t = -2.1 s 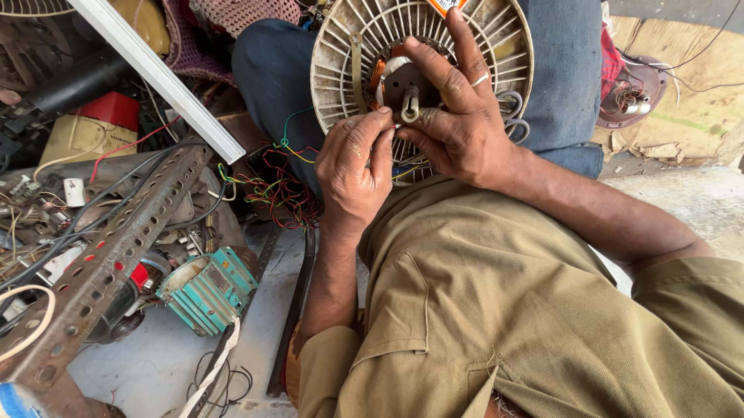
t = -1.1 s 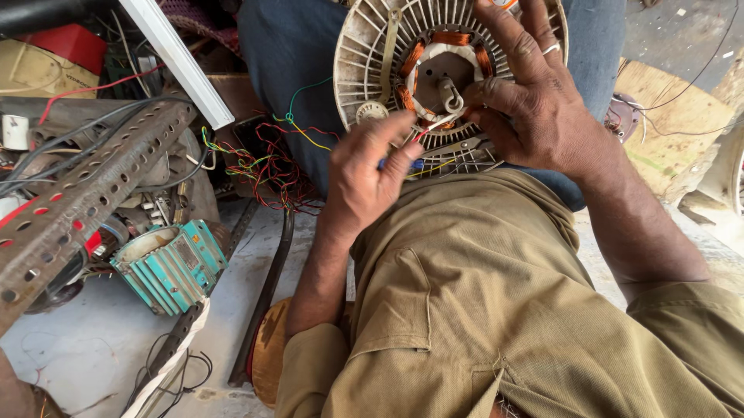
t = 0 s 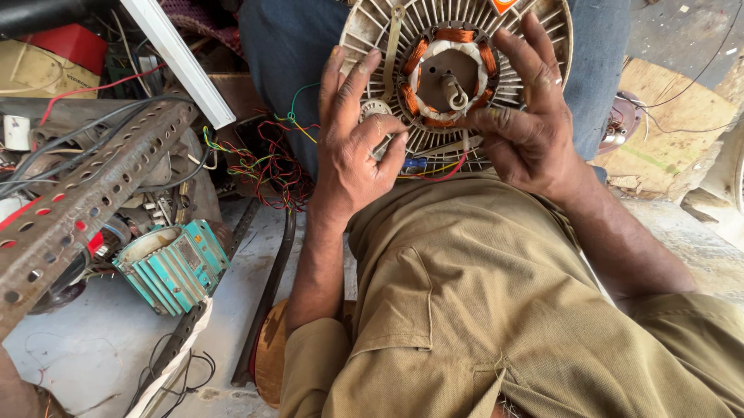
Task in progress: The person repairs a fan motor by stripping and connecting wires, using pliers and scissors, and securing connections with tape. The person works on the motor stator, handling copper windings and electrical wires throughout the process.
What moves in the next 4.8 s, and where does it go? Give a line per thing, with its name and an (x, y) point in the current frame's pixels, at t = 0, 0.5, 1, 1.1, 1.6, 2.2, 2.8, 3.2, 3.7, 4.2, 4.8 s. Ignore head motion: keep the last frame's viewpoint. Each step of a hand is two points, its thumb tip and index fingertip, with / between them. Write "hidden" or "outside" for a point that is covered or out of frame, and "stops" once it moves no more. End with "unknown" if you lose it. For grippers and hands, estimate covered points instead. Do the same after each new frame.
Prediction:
grey metal scissors: (486, 139) (486, 139) (486, 139) (486, 139) (488, 123) (501, 157) (598, 116) (493, 82) (498, 98) stops
round fan guard with copper-wound stator: (450, 77) (450, 77) (450, 77) (450, 77) (450, 77) (450, 77) (450, 77) (450, 77) (450, 77) (436, 96) (431, 96)
left hand: (403, 133)/(394, 130) (410, 137)/(401, 134) (447, 124)/(443, 114) (445, 123)/(438, 120) (345, 137)/(332, 125) (349, 136)/(339, 124) (349, 136)/(341, 130) (356, 133)/(348, 124) (334, 87)/(323, 67) (353, 17)/(358, 9) (351, 15)/(354, 19)
right hand: (471, 126)/(460, 114) (444, 119)/(444, 95) (471, 108)/(479, 92) (491, 99)/(505, 80) (515, 141)/(504, 127) (555, 162)/(519, 146) (548, 147)/(578, 73) (497, 132)/(501, 101) (539, 73)/(548, 59) (535, 67)/(547, 67) (532, 72)/(547, 69)

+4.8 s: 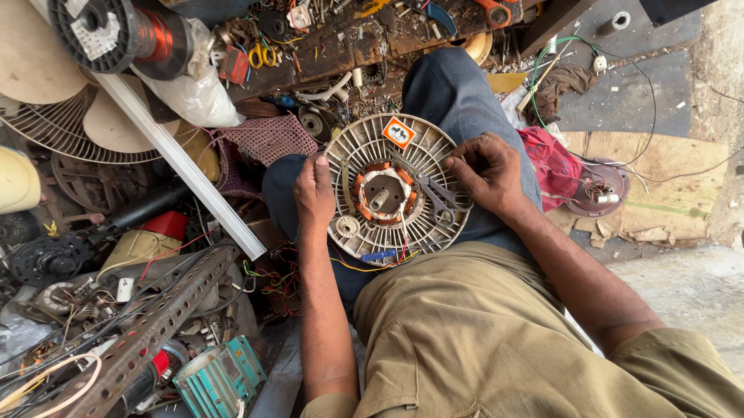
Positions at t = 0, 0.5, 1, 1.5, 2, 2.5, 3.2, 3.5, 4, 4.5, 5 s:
red patterned cloth bag: (550, 166) (550, 166) (550, 166) (550, 146) (551, 172) (644, 134) (614, 132) (636, 173) (607, 162) (608, 191) (607, 190)
round fan guard with copper-wound stator: (386, 193) (384, 191) (368, 182) (377, 191) (387, 185) (380, 194) stops
left hand: (321, 156)/(328, 156) (319, 152)/(324, 153) (310, 140)/(316, 145) (319, 146)/(321, 148) (329, 139)/(329, 135) (551, 260)/(567, 232) (578, 154)/(635, 122) (538, 172)/(604, 116) (521, 174)/(570, 121) (520, 182)/(576, 144) (528, 194)/(571, 166)
right hand: (448, 161)/(459, 156) (554, 118)/(555, 114) (514, 156)/(544, 132) (528, 158)/(530, 144) (559, 146)/(561, 142) outside (580, 229)/(594, 195) (640, 181)/(675, 153) (572, 163)/(578, 140) (590, 234)/(586, 205) (552, 185)/(554, 158)

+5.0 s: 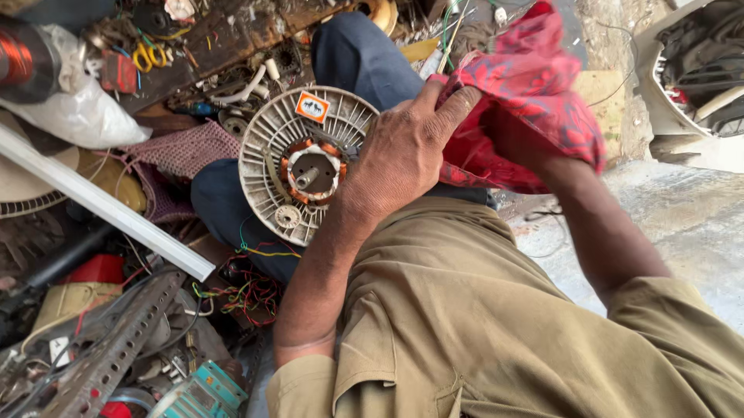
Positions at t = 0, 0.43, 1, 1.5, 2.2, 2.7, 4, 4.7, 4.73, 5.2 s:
red patterned cloth bag: (523, 102) (521, 110) (514, 113) (507, 125) (507, 122) (486, 118) (554, 155) (513, 103) (508, 102) (462, 94)
long white insulating sleeve: hidden hidden hidden (515, 136) (490, 78) (429, 67) (387, 199) (449, 167) (449, 168) (420, 175)
left hand: (444, 126)/(475, 83) (444, 126)/(475, 83) (449, 136)/(483, 87) (460, 162)/(481, 148) (461, 144)/(459, 149) (425, 125)/(432, 129) (334, 245)/(328, 215) (394, 216)/(400, 206) (394, 214)/(402, 205) (372, 213)/(372, 201)
right hand: (477, 116)/(472, 88) (520, 174)/(520, 162) (530, 194)/(524, 184) (564, 138)/(555, 132) (486, 159)/(506, 130) (455, 180)/(462, 163) (466, 177)/(468, 163) (502, 125)/(498, 124) (497, 125)/(496, 125) (489, 131)/(485, 121)

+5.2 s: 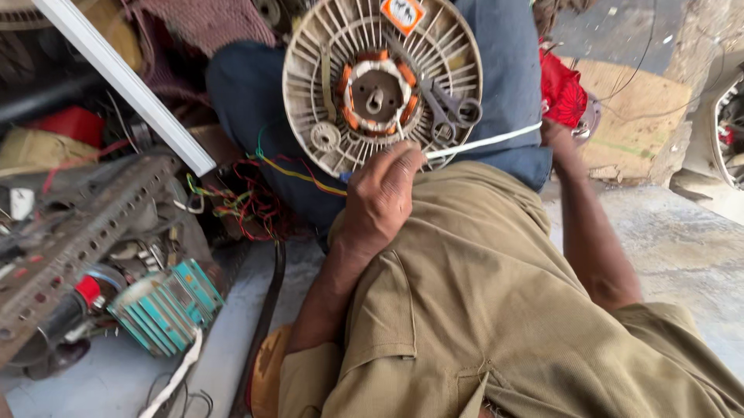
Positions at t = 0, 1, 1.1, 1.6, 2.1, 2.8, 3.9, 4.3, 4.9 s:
orange-handled scissors: hidden hidden hidden outside (506, 152) (490, 146) (508, 143) (509, 153) (505, 155)
long white insulating sleeve: (485, 142) (487, 139) (486, 141) (504, 138) (483, 108) (475, 108) (504, 111) (508, 119) (507, 119)
left hand: (411, 165)/(419, 152) (415, 151)/(412, 137) (414, 151)/(411, 136) (430, 137)/(429, 119) (466, 106)/(463, 89) (462, 115)/(453, 78) (482, 111)/(485, 103) (485, 124)/(486, 116) (484, 123)/(484, 116)
right hand: (537, 116)/(538, 103) outside outside (597, 62)/(602, 12) (514, 193)/(473, 148) (485, 184)/(459, 137) (505, 182)/(474, 138) (508, 194)/(474, 150) (509, 193)/(472, 153)

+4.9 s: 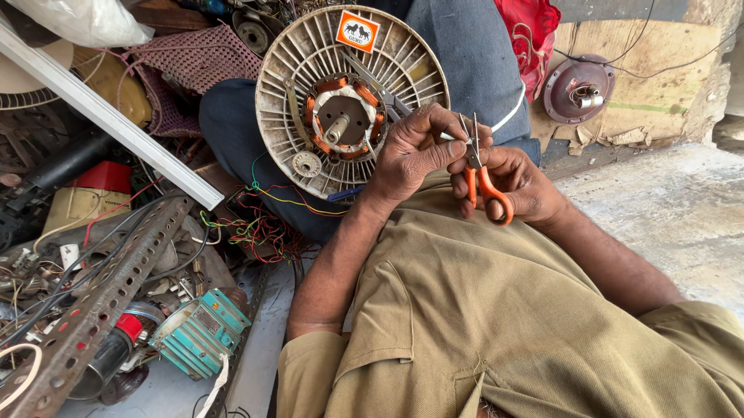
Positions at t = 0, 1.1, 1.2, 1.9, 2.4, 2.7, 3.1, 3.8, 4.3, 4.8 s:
red patterned cloth bag: (530, 38) (530, 38) (530, 38) (530, 38) (530, 38) (530, 38) (530, 38) (530, 38) outside outside
orange-handled scissors: (481, 178) (483, 155) (482, 156) (469, 169) (476, 171) (477, 169) (471, 168) (461, 166) stops
long white insulating sleeve: (510, 111) (480, 95) (479, 95) (485, 100) (490, 107) (510, 68) (510, 68) (510, 68) (510, 68) (507, 37)
short white sleeve piece: (451, 138) (421, 117) (416, 114) (430, 130) (429, 138) (428, 142) (343, 178) hidden hidden hidden
left hand: (461, 144)/(458, 138) (430, 120)/(433, 112) (426, 119)/(430, 104) (454, 123)/(450, 127) (456, 135)/(452, 143) (453, 139)/(448, 147) (349, 187)/(352, 175) (326, 188)/(321, 171) (343, 189)/(329, 174) (343, 183)/(325, 163)
right hand: (498, 211)/(458, 171) (497, 182)/(462, 147) (495, 184)/(462, 148) (472, 197)/(452, 152) (482, 199)/(458, 158) (478, 198)/(453, 159) (471, 177)/(458, 171) (518, 6)/outside (474, 15)/outside (533, 52)/(542, 56)

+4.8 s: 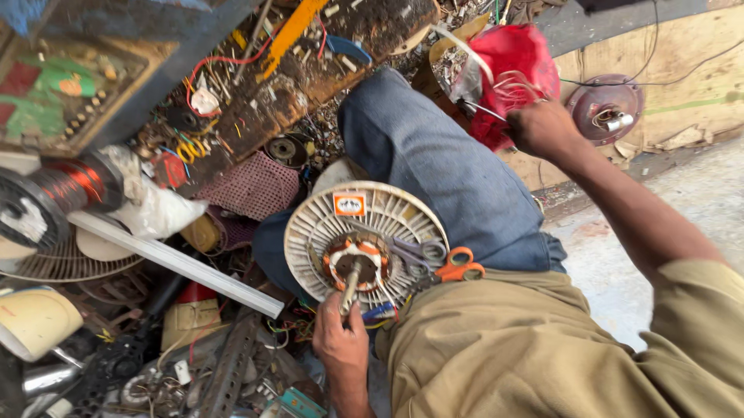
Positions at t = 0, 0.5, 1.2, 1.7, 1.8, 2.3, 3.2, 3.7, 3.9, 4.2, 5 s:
red patterned cloth bag: (511, 81) (546, 122) (583, 152) (612, 236) (600, 230) (580, 205) (546, 166) (526, 180) (578, 190) (594, 206) (533, 90)
long white insulating sleeve: (482, 109) (524, 135) (583, 144) (551, 143) (546, 147) (513, 171) hidden hidden hidden hidden hidden
left hand: (358, 300)/(339, 290) (346, 308)/(344, 303) (339, 322)/(332, 313) (546, 236)/(547, 224) (530, 216)/(540, 208) (491, 231)/(506, 200) (477, 238)/(499, 226) (545, 258)/(563, 252) (548, 268)/(562, 238) (562, 245)/(559, 206) (514, 342)/(522, 291)
right hand: (506, 126)/(516, 126) (557, 154)/(573, 165) (576, 199)/(587, 201) (506, 307)/(502, 290) (513, 301)/(514, 282) (525, 211)/(529, 203) (552, 223)/(544, 188) (516, 214)/(528, 161) (567, 226)/(570, 167) (642, 248)/(647, 190) (542, 93)/(539, 65)

